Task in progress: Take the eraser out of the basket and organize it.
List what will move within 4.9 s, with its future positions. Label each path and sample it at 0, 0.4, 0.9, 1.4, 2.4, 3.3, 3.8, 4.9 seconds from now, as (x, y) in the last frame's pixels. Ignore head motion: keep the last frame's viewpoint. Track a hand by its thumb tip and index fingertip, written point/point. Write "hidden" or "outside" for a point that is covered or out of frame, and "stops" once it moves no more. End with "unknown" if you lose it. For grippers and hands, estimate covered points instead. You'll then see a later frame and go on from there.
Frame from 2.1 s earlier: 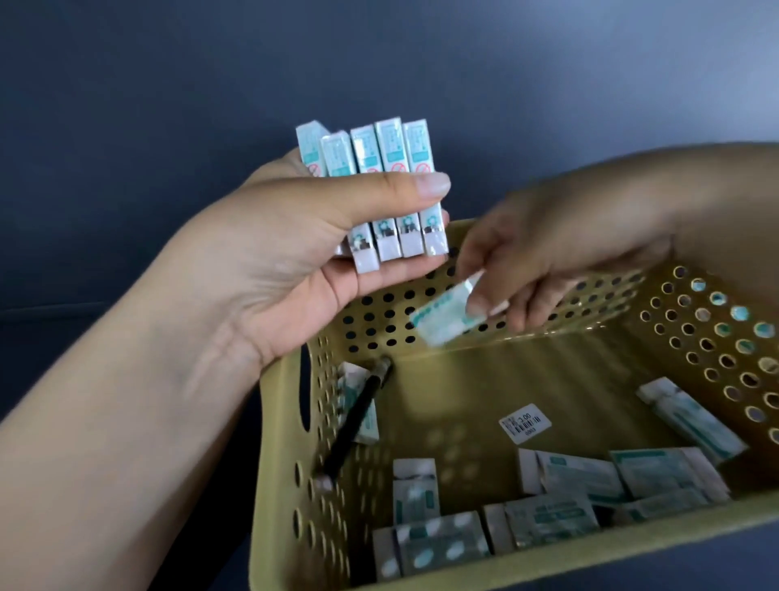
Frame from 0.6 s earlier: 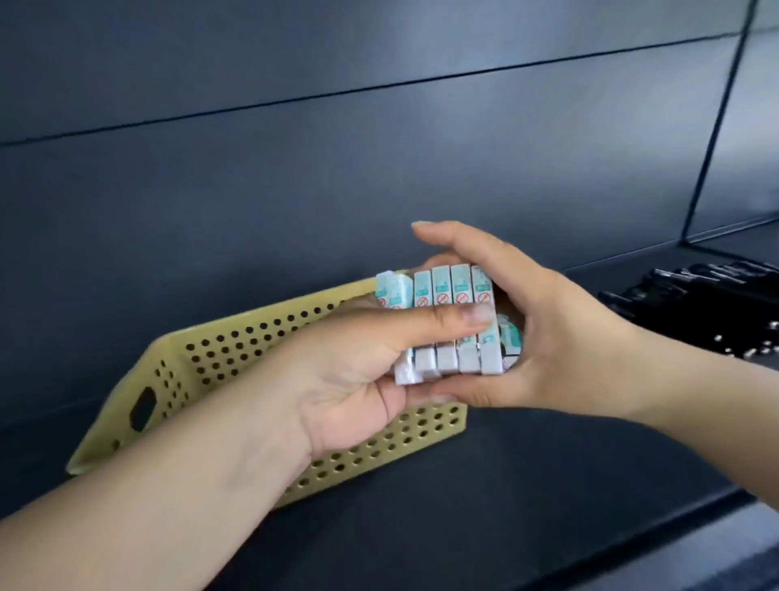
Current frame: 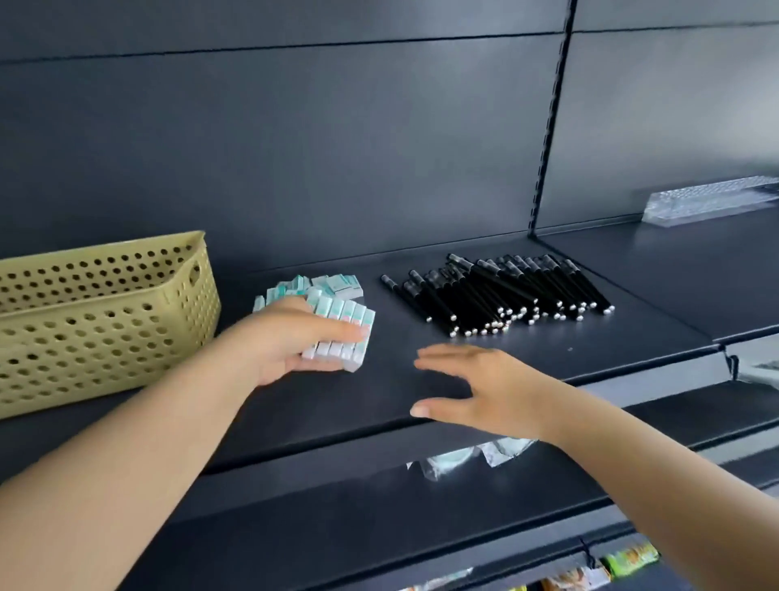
bunch of white and teal erasers: (336, 329) (294, 283) (310, 325) (305, 324) (317, 324) hidden hidden hidden
left hand: (364, 339)/(361, 324) (317, 298)/(300, 279) (331, 344)/(308, 328) (305, 288)/(282, 292) (273, 314)/(274, 308) outside outside outside
right hand: (405, 408)/(397, 352) (344, 357)/(347, 326) (354, 347)/(347, 321) (349, 352)/(348, 323) (325, 335)/(317, 301) (22, 288)/(58, 288) outside/(69, 311) outside

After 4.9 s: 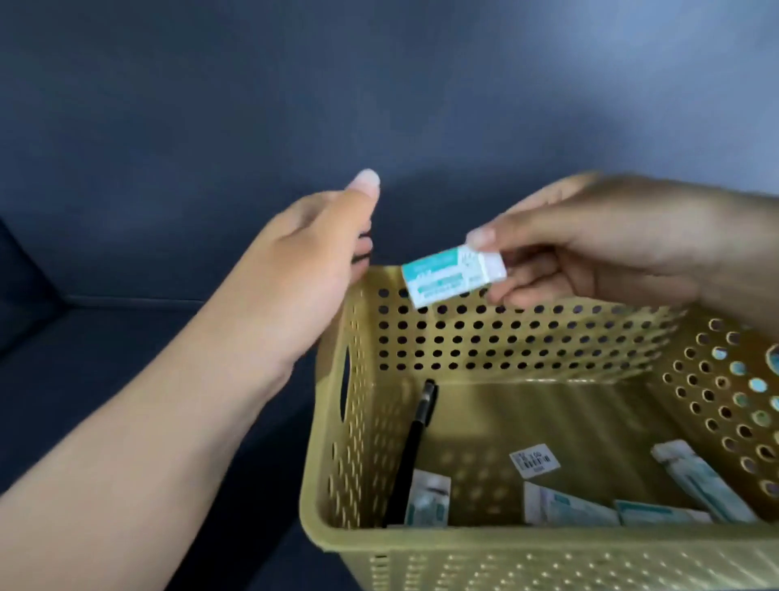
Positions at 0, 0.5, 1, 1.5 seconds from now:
white and teal eraser: (453, 274) (311, 260) (336, 254) (344, 255)
white and teal eraser: (427, 500) (427, 500) (424, 499) (446, 298)
left hand: (380, 161)/(385, 185) (330, 194)/(361, 214) (343, 179)/(379, 223) (360, 187)/(408, 223)
right hand: (463, 239)/(447, 255) (359, 297)/(381, 317) (405, 517)/(388, 493) (471, 288)/(446, 290)

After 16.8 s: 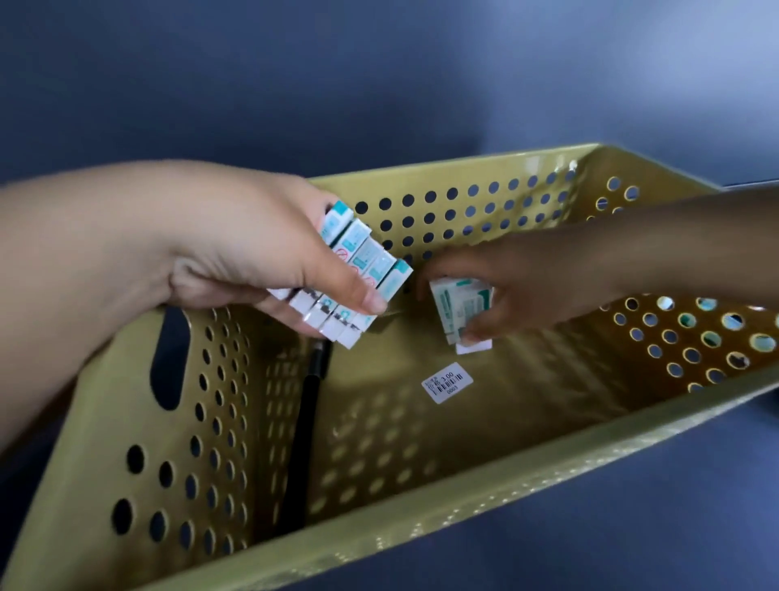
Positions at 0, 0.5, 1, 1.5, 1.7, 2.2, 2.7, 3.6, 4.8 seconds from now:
row of white and teal erasers: (344, 275) (341, 206) outside outside (744, 374) (694, 350) (706, 352) (776, 368) (776, 368)
small bunch of white and teal erasers: (463, 312) (554, 166) outside outside outside outside outside stops
left hand: (375, 298)/(389, 256) (394, 232)/(393, 209) unknown
right hand: (444, 339)/(395, 288) (513, 177)/(507, 145) outside outside outside outside outside outside outside

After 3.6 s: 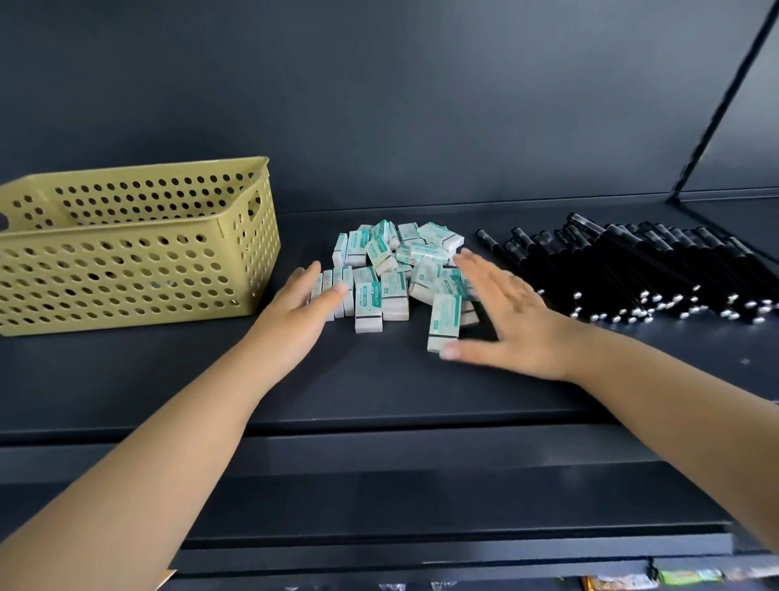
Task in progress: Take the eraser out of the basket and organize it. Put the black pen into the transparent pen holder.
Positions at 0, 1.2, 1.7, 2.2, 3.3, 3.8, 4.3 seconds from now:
yellow perforated plastic basket: (134, 247) (134, 247) (195, 258) (152, 218) (165, 236) (155, 241) (155, 241)
black pen: outside outside outside outside (42, 178) outside (360, 257)
left hand: (339, 277)/(320, 250) (68, 143)/(98, 154) outside outside (8, 194)/(19, 193) outside (448, 118)/(494, 157)
right hand: (429, 349)/(445, 250) (242, 193)/(257, 211) outside/(113, 272) (38, 211)/(75, 243) (90, 186)/(89, 171) outside (396, 227)/(384, 250)

